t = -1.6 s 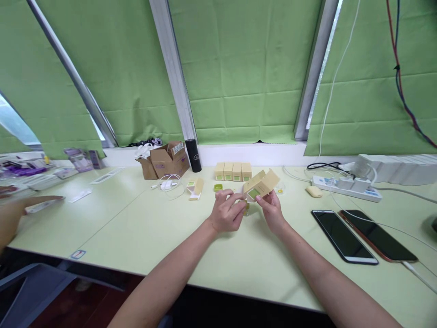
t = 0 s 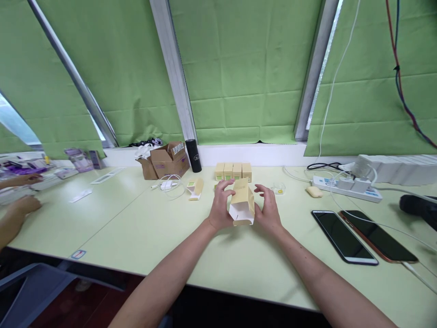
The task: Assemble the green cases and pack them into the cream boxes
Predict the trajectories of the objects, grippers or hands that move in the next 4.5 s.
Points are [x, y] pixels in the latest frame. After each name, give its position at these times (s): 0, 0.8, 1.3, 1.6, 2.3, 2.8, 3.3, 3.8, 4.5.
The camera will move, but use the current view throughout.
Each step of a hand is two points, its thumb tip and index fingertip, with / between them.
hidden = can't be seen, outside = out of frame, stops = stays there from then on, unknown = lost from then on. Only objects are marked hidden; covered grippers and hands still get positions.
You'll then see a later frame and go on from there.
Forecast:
small cream cardboard box: [242, 201] [238, 187] [241, 195] [243, 194] [244, 195] [242, 196] [243, 197] [244, 197] [248, 195]
left hand: [247, 213]/[237, 195] [233, 190]/[225, 180] [235, 192]/[230, 185] [235, 193]/[232, 185] [242, 202]/[240, 188] [241, 198]/[238, 186] [241, 199]/[239, 188] [243, 199]/[240, 189] [245, 208]/[243, 183]

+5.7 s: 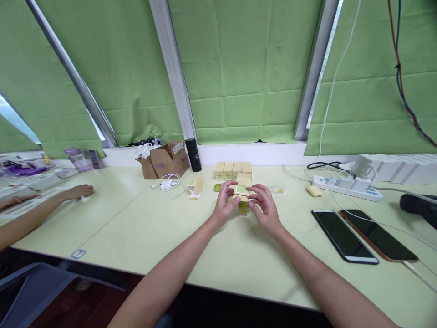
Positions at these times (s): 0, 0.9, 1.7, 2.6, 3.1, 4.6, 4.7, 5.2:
small cream cardboard box: [242, 190] [242, 188] [242, 188] [242, 185] [242, 177] [240, 203] stops
small green case: [244, 209] [244, 209] [244, 209] [244, 209] [244, 209] [255, 200] stops
left hand: [240, 198]/[237, 185] [241, 198]/[237, 187] [241, 195]/[237, 188] [242, 198]/[238, 186] [239, 196]/[235, 182] [235, 209]/[235, 195] [236, 208]/[235, 193] [234, 193]/[236, 194]
right hand: [250, 201]/[248, 190] [247, 201]/[247, 192] [249, 198]/[247, 193] [248, 200]/[246, 191] [244, 207]/[239, 194] [260, 205]/[257, 197] stops

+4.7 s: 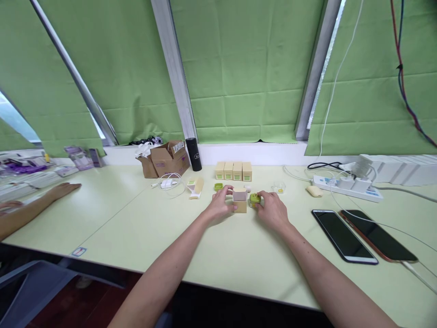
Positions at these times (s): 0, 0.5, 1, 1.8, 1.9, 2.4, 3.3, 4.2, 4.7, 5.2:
small cream cardboard box: [240, 202] [240, 203] [240, 205] [244, 204] [244, 205] [246, 208] stops
small green case: [255, 200] [255, 199] [255, 200] [261, 186] [259, 184] [252, 188] [247, 200] [245, 205] stops
left hand: [236, 207]/[235, 192] [234, 193]/[236, 193] [234, 195]/[236, 187] [234, 200]/[238, 189] [234, 200]/[238, 189] [238, 200]/[241, 190] stops
right hand: [259, 204]/[257, 197] [259, 204]/[257, 197] [259, 204]/[256, 197] [262, 191]/[264, 182] [261, 189]/[262, 180] [256, 193]/[255, 183] [253, 205]/[249, 197] [249, 202]/[247, 204] [250, 202]/[245, 206] [261, 197]/[254, 192]

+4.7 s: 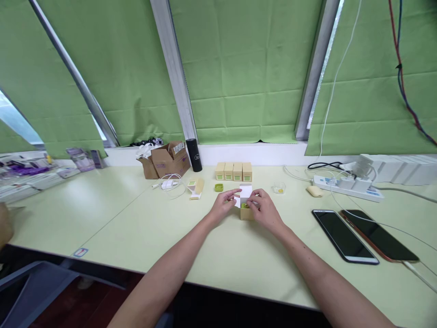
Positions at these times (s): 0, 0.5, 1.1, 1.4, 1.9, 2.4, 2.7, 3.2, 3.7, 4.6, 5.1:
left hand: [239, 200]/[242, 190] [239, 199]/[242, 190] [237, 200]/[242, 191] [240, 199]/[242, 191] [243, 199]/[241, 192] [245, 201]/[240, 192] [245, 201]/[240, 192] [245, 201]/[238, 190] [245, 201]/[238, 192] [245, 202]/[242, 201] [245, 202]/[242, 200]
right hand: [250, 203]/[246, 206] [261, 198]/[255, 193] [258, 198]/[256, 192] [257, 198]/[256, 192] [255, 200]/[255, 191] [253, 199]/[254, 192] [251, 199]/[252, 193] [249, 200]/[251, 194] [249, 201]/[250, 195] [249, 202]/[248, 196] [254, 199]/[252, 195]

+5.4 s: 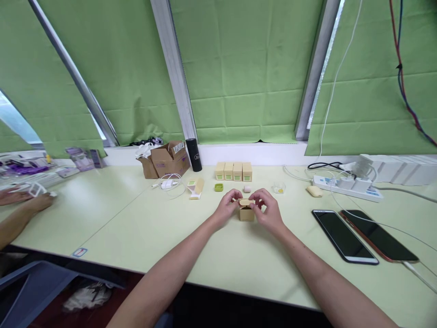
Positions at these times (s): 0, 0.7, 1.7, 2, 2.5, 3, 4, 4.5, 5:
small cream cardboard box: [247, 210] [246, 211] [246, 211] [246, 209] [246, 207] [247, 204] [247, 204] [257, 181] [257, 178]
left hand: [243, 201]/[241, 199] [244, 199]/[243, 198] [245, 205]/[243, 198] [240, 199]/[240, 196] [235, 202]/[237, 192] [231, 201]/[235, 196] [229, 200]/[233, 199] stops
right hand: [250, 203]/[250, 202] [250, 208]/[251, 208] [252, 212]/[253, 214] [256, 207]/[251, 200] [254, 212]/[247, 198] [260, 206]/[258, 200] [253, 210]/[253, 193] [262, 185]/[262, 174] [264, 181]/[263, 176]

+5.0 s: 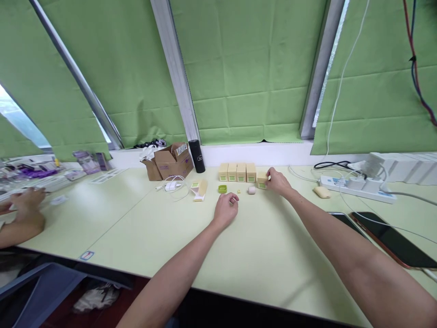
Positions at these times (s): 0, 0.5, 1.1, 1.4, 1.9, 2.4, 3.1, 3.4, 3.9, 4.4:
small cream cardboard box: [262, 179] [262, 180] [259, 173] stops
small green case: [222, 189] [222, 189] [222, 189] [222, 189] [222, 189] [222, 189] [222, 189] [222, 189] [222, 189] [236, 195]
left hand: [234, 203]/[239, 202] [234, 204]/[239, 202] [234, 204]/[240, 203] [234, 205]/[240, 204] [235, 205]/[241, 204] [235, 206]/[241, 205] [231, 201]/[235, 198] [220, 193]/[220, 184] [221, 194]/[219, 183] [233, 201]/[236, 192]
right hand: [269, 182]/[268, 177] [269, 189]/[263, 188] [266, 184]/[260, 178] [265, 183]/[262, 177] [267, 181]/[261, 174] [267, 184]/[264, 182] [251, 217]/[249, 214] [252, 215]/[250, 213] [253, 210]/[250, 208] [255, 210]/[250, 205]

